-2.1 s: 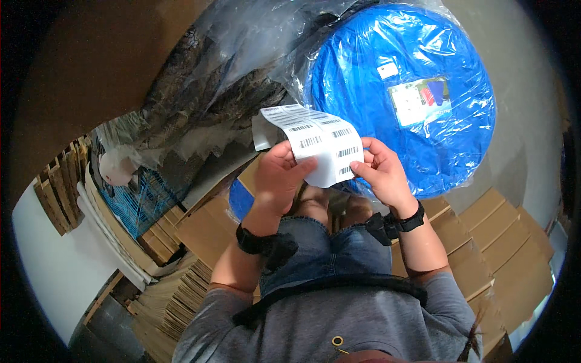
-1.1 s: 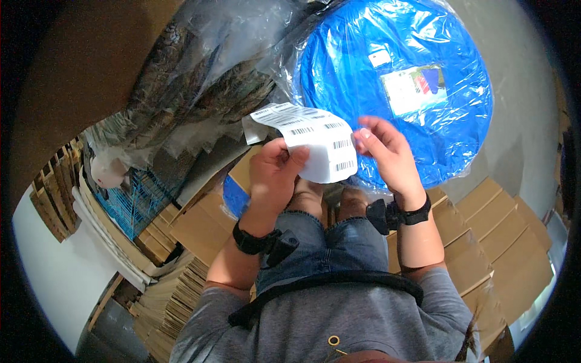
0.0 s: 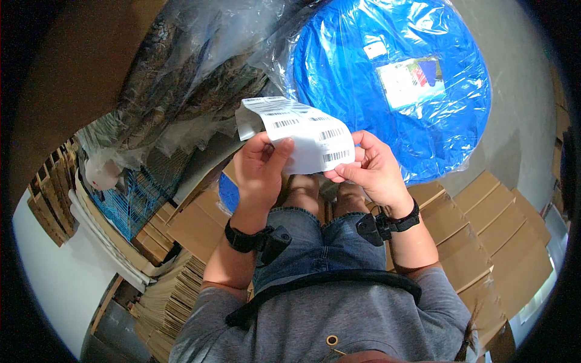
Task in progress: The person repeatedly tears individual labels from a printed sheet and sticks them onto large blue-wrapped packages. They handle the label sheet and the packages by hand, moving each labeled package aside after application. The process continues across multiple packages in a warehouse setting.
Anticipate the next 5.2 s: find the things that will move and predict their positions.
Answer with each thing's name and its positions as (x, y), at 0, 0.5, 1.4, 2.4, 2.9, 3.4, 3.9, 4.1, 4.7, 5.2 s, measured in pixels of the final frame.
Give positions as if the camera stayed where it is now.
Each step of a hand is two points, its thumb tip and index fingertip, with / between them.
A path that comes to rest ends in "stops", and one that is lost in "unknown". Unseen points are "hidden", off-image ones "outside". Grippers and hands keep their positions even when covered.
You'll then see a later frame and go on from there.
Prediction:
barcode label sheet: (304, 134) (303, 133) (302, 132) (306, 137) (304, 130) (300, 126) (297, 125) (297, 128) (305, 137) (303, 136)
small white barcode label: (285, 123) (289, 117) (289, 121) (306, 140) (310, 143) (321, 143) (323, 149) (328, 151) (402, 57) (393, 42)
left hand: (291, 141)/(290, 134) (304, 153)/(302, 141) (321, 165)/(316, 150) (329, 173)/(326, 154) (317, 162)/(316, 157) (320, 162)/(323, 157) (320, 161)/(320, 160) (321, 163)/(321, 161) (305, 165)/(303, 165) (300, 163)/(299, 164)
right hand: (340, 164)/(338, 144) (347, 158)/(341, 138) (348, 158)/(341, 140) (347, 148)/(343, 126) (352, 144)/(356, 120) (334, 157)/(332, 151) (335, 153)/(335, 150) (339, 148)/(338, 148) (409, 58)/(410, 56) (405, 52)/(399, 43)

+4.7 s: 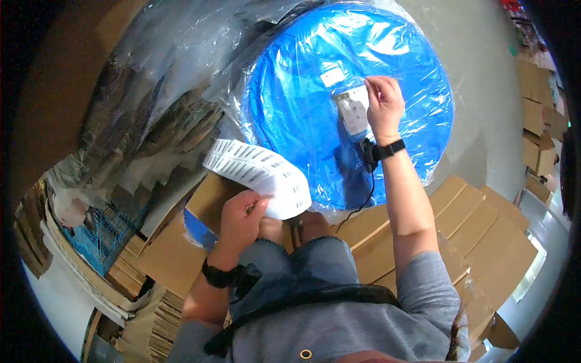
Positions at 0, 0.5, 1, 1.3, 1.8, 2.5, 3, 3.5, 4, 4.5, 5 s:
barcode label sheet: (263, 174) (261, 172) (264, 171) (265, 171) (266, 173) (266, 174) (264, 175) (265, 176) (266, 176) (268, 172) (275, 151)
small white barcode label: (360, 83) (352, 66) (352, 65) (353, 68) hidden hidden (350, 69) (351, 67) (349, 65) (349, 67) (343, 63)
left hand: (264, 202)/(262, 202) (260, 200)/(259, 201) (261, 199)/(261, 201) (262, 199)/(261, 201) (262, 198)/(263, 196) (259, 199)/(261, 196) (256, 200)/(257, 199) (257, 200)/(259, 198) (258, 200)/(259, 198) (256, 189)/(256, 191) (254, 154)/(258, 151)
right hand: (367, 83)/(368, 81) (364, 76)/(357, 68) (364, 78)/(355, 71) (362, 82)/(354, 75) (336, 101)/(346, 68) (330, 87)/(355, 61) (321, 94)/(341, 72) (326, 91)/(342, 69) (331, 87)/(341, 66) (357, 84)/(370, 69) (426, 136)/(430, 135)

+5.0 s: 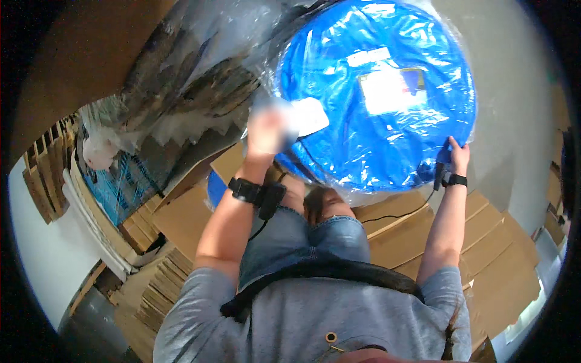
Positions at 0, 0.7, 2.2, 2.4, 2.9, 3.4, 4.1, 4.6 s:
barcode label sheet: (302, 118) (233, 214) (223, 350) (228, 352) (227, 358) (196, 326) (306, 229) (448, 157)
round blue wrapped package: (376, 96) (406, 115) (270, 264) (258, 258) (252, 226) (249, 194) stops
small white barcode label: (379, 54) (397, 60) (213, 278) (210, 280) (204, 282) (199, 284) hidden hidden
small white barcode label: hidden hidden hidden hidden hidden hidden (294, 223) (436, 166)
left hand: (282, 117)/(287, 116) (207, 260)/(205, 250) outside outside outside (201, 349)/(199, 344) (310, 280)/(285, 218) (433, 191)/(428, 176)
right hand: (452, 137)/(455, 138) (466, 168)/(463, 158) (241, 306)/(237, 271) (241, 308)/(228, 284) (238, 244)/(239, 236) (293, 182)/(297, 170) (368, 215)/(329, 165) (466, 165)/(462, 132)

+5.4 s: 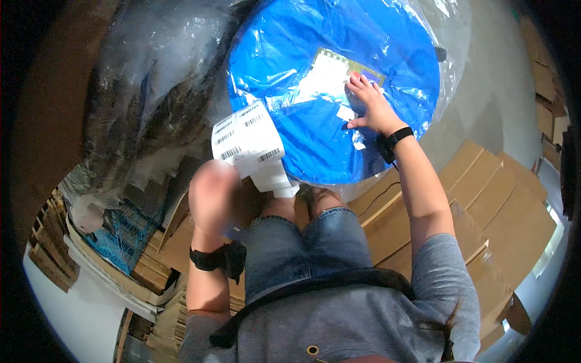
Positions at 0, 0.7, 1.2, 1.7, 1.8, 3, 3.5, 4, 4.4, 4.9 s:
barcode label sheet: (248, 141) (279, 138) (271, 146) (300, 167) (294, 162) (294, 202) (295, 199) (302, 197) (303, 196) (300, 201)
small white barcode label: (231, 152) hidden hidden (304, 135) (310, 126) (306, 168) (311, 155) (309, 162) (310, 157) (309, 180)
left hand: (232, 169)/(233, 161) (286, 158)/(279, 159) (292, 162)/(291, 158) (284, 160)/(278, 153) (282, 161)/(276, 155) (291, 170)/(294, 170) (289, 169)/(293, 171) (296, 172)/(295, 170) (296, 170)/(295, 168) (295, 160)/(301, 165)
right hand: (351, 122)/(351, 84) (311, 158)/(305, 151) (307, 156)/(303, 148) (311, 133)/(311, 134) (318, 124)/(316, 124) (314, 180)/(320, 154) (314, 169)/(320, 157) (314, 180)/(309, 174) (315, 176)/(308, 170) (318, 190)/(320, 165)

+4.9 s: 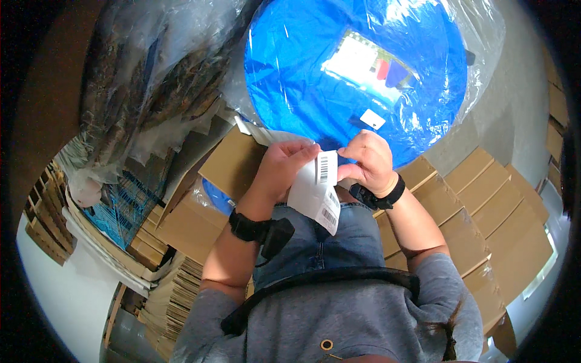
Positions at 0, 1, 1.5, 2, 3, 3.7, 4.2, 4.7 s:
barcode label sheet: (313, 191) (321, 178) (298, 173) (299, 173) (297, 172) (295, 172) (290, 172) (275, 178)
small white barcode label: (326, 168) (332, 143) (352, 93) (343, 97) (344, 93) (351, 95) (344, 96) (341, 99)
left hand: (313, 145)/(318, 152) (304, 157)/(299, 146) (285, 159)/(282, 150) (285, 158)/(282, 149) (282, 157)/(278, 147) (278, 158)/(273, 149) (275, 161)/(270, 149) (259, 186)/(253, 176)
right hand: (335, 180)/(341, 153) (337, 139)/(337, 137) (355, 88)/(357, 88) (346, 93)/(348, 91) (353, 86)/(357, 70) (329, 134)/(338, 100) (408, 91)/(431, 77) (448, 98)/(447, 95)

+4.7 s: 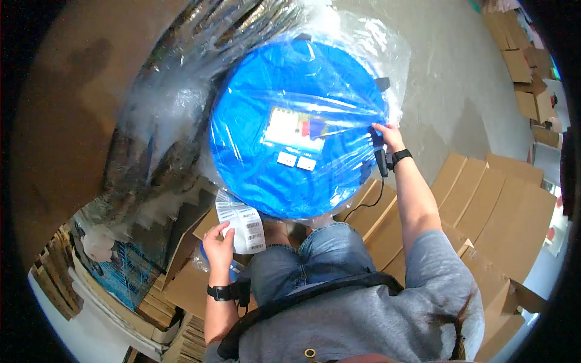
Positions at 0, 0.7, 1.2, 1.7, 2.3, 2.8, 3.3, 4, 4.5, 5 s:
barcode label sheet: (243, 224) (253, 289) (289, 349) outside (311, 333) (288, 307) (271, 292) (275, 119) (340, 48) (342, 53)
round blue wrapped package: (299, 129) (313, 143) (321, 185) (263, 259) (271, 233) (265, 222) (254, 159) stops
small white barcode label: (287, 159) (271, 174) (282, 254) (293, 285) (289, 242) (286, 228) (269, 222) hidden hidden hidden
left hand: (232, 231)/(227, 224) (247, 309)/(237, 306) outside outside (341, 355)/(339, 357) (308, 339)/(307, 343) (280, 323)/(274, 327) (256, 143)/(225, 163) (328, 44)/(298, 35) (327, 44)/(302, 47)
right hand: (372, 126)/(375, 124) (368, 138)/(360, 139) (391, 142)/(386, 138) (297, 224)/(288, 231) (254, 207)/(255, 210) (249, 192)/(252, 190) (273, 182)/(272, 179) (369, 88)/(363, 68) (385, 66)/(381, 62) (358, 46)/(351, 42)

